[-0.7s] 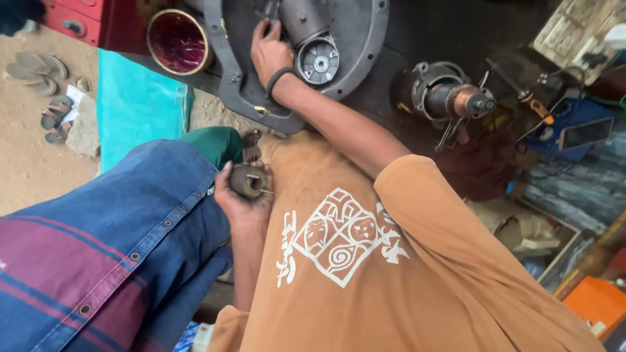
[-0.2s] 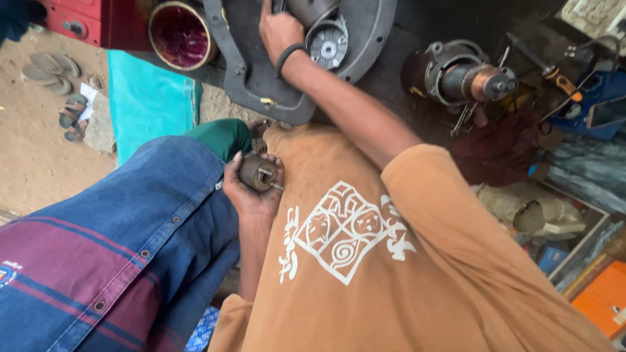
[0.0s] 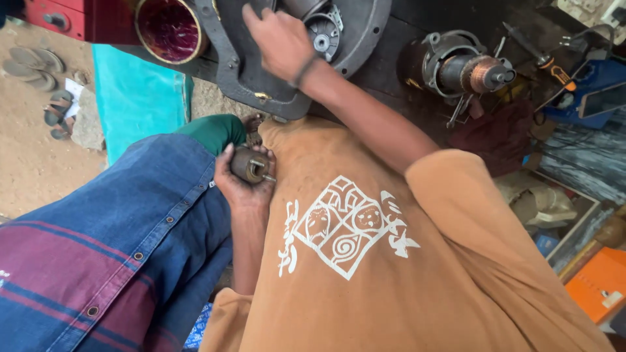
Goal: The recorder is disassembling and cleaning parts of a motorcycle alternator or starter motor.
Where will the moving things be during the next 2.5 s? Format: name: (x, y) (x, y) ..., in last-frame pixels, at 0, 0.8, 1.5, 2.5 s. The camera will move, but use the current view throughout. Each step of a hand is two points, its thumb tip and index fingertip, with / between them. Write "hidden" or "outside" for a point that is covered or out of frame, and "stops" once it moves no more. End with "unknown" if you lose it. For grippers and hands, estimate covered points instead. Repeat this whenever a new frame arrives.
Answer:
cylindrical starter solenoid: (249, 165) (359, 154) (512, 160) (583, 145)
small metal solenoid plunger: (361, 36) (552, 125) (550, 125) hidden
left hand: (230, 149)/(243, 148) (355, 164)/(362, 132) (532, 195)/(505, 131) (594, 165)/(582, 122)
right hand: (270, 40)/(259, 7) (540, 125)/(563, 119) (536, 126)/(553, 118) (549, 147)/(590, 123)

